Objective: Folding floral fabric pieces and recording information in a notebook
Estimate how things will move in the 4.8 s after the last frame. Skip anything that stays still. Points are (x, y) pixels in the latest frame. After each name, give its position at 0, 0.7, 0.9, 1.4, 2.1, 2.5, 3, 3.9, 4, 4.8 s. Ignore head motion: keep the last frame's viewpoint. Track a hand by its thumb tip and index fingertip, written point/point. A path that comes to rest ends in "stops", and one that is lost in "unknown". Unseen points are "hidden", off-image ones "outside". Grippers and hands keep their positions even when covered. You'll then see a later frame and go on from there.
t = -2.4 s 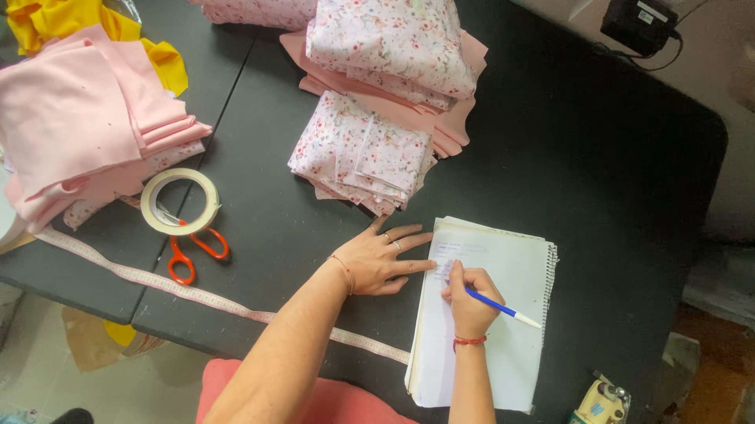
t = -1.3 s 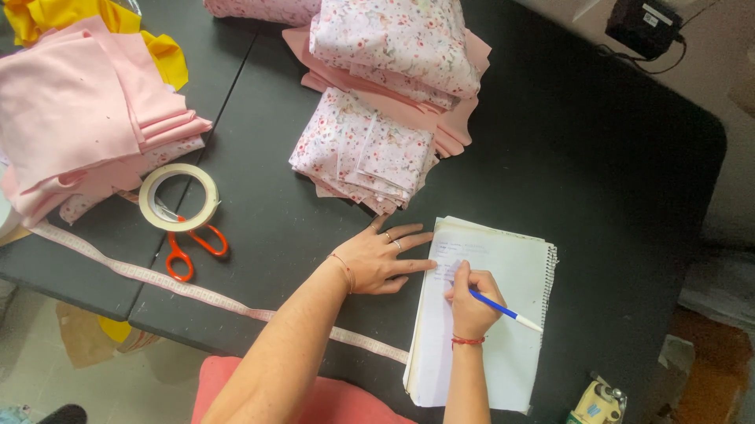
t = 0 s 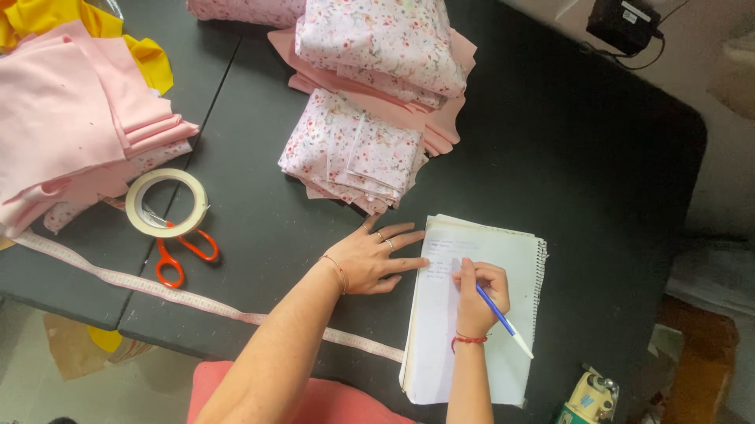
blue and white pen: (504, 320) (503, 319) (504, 319) (508, 314) (484, 309) stops
right hand: (467, 257)/(467, 274) (467, 256)/(466, 275) (468, 256)/(466, 275) (466, 257)/(464, 278) (441, 259)/(436, 281) (437, 260)/(433, 282) (437, 262)/(434, 285) (445, 261)/(444, 282) (436, 261)/(436, 281) (442, 260)/(438, 282)

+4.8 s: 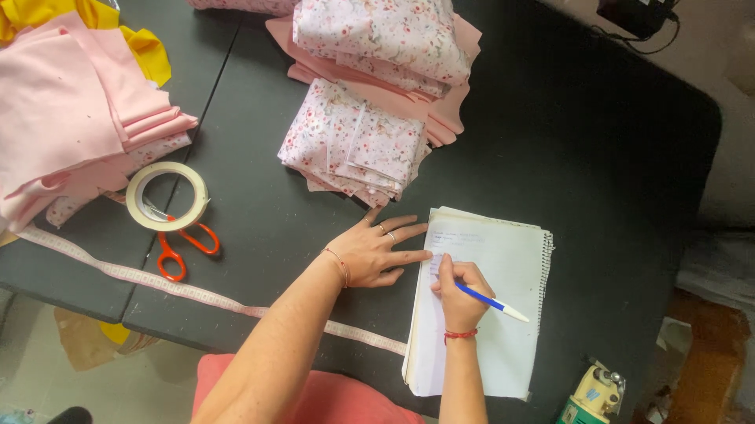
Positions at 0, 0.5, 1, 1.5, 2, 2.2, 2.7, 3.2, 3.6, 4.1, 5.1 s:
blue and white pen: (487, 300) (489, 300) (486, 301) (486, 302) (488, 303) (488, 302) (489, 301) (495, 303) (498, 300) (496, 297) (406, 255)
left hand: (399, 269)/(432, 256) (398, 270)/(431, 257) (398, 270)/(430, 256) (398, 270)/(431, 257) (397, 270)/(430, 256) (397, 270)/(430, 256) (397, 270)/(430, 256) (401, 272)/(427, 258) (403, 276)/(430, 262) (406, 278)/(433, 262) (22, 75)/outside
right hand: (445, 254)/(441, 276) (449, 254)/(443, 278) (440, 254)/(438, 279) (445, 258)/(439, 283) (448, 257)/(442, 284) (449, 258)/(443, 284) (450, 258)/(445, 285) (450, 259)/(445, 280) (462, 259)/(453, 281) (462, 257)/(455, 278) (386, 276)/(392, 296)

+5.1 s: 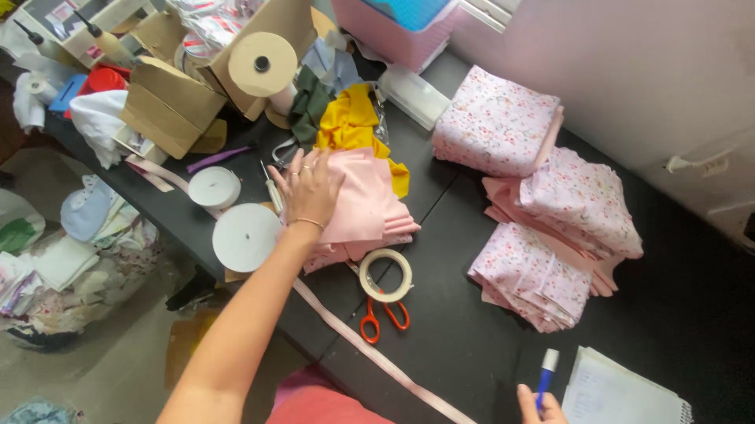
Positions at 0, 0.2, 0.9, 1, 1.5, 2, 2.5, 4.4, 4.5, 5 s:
blue and white pen: (546, 377) (487, 348) (427, 281) (429, 292) (489, 333) (498, 329) (514, 346) outside outside outside
plain pink cut fabric piece: (348, 198) (341, 199) (371, 268) (373, 274) (433, 320) (445, 318) (457, 330) (353, 196) stops
stack of plain pink fabric pieces: (395, 217) (395, 217) (395, 217) (395, 217) (347, 199) (339, 175) (354, 193) (347, 222) stops
left hand: (348, 181)/(333, 156) (336, 187)/(325, 165) (369, 299)/(375, 274) (364, 283)/(369, 269) (335, 191)/(335, 196) (310, 164)/(323, 158) (344, 197)/(349, 187) outside outside (548, 402)/(584, 397)
right hand: (524, 391)/(526, 413) (471, 353)/(466, 375) (410, 284)/(389, 304) (405, 292)/(401, 309) (453, 326)/(449, 332) (463, 317)/(457, 326) (478, 334)/(467, 342) outside outside (624, 397)/(637, 416)

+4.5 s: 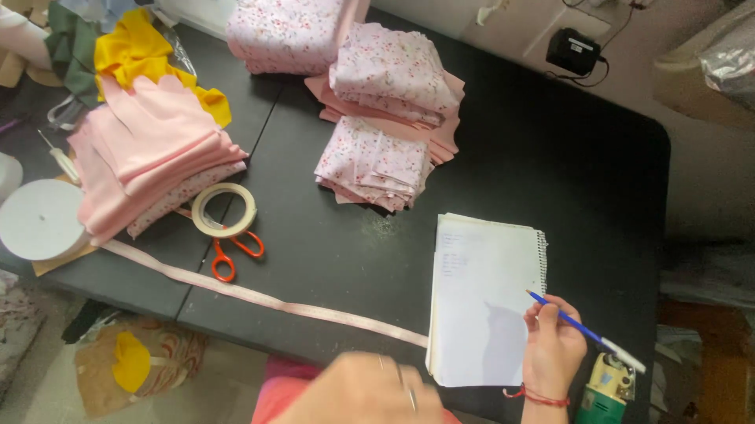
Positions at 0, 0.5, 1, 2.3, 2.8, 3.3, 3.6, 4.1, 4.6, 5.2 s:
blue and white pen: (583, 330) (525, 281) (512, 277) (511, 274) (510, 275) (509, 275) (516, 275) (513, 268) (515, 270) (512, 276)
left hand: (419, 388)/(398, 416) (420, 276)/(443, 259) (419, 274)/(440, 253) stops
right hand: (550, 304)/(546, 301) (475, 245)/(487, 256) (466, 245)/(467, 262) (467, 242)/(467, 260) (466, 242)/(467, 261) (468, 241)/(468, 260) (476, 242)/(473, 260) (470, 239)/(471, 258) (471, 240)/(472, 257) (470, 242)/(468, 261)

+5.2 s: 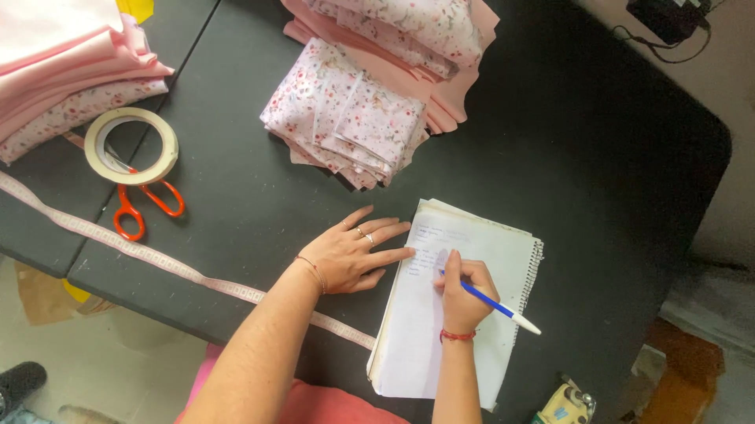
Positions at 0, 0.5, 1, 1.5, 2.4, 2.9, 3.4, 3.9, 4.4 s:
blue and white pen: (494, 305) (494, 301) (494, 301) (495, 302) (498, 302) (498, 302) (539, 335) (506, 327) (489, 304)
right hand: (454, 249)/(447, 273) (453, 248)/(448, 270) (455, 250)/(449, 272) (458, 249)/(450, 273) (462, 250)/(454, 271) (464, 248)/(455, 270) (522, 280)/(507, 294) (496, 268)/(486, 282) (457, 250)/(447, 274)

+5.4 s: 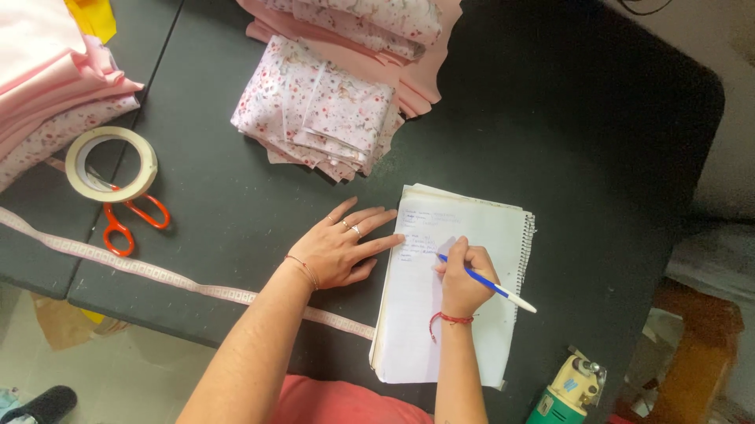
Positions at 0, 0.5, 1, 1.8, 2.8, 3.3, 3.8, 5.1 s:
blue and white pen: (490, 285) (502, 295) (496, 278) (501, 283) (506, 283) (509, 282) (510, 284) (512, 276)
right hand: (460, 240)/(449, 262) (476, 232)/(476, 245) (450, 231)/(447, 254) (463, 232)/(454, 252) (468, 238)/(457, 263) (469, 237)/(463, 255) (473, 236)/(466, 255) (469, 232)/(461, 253)

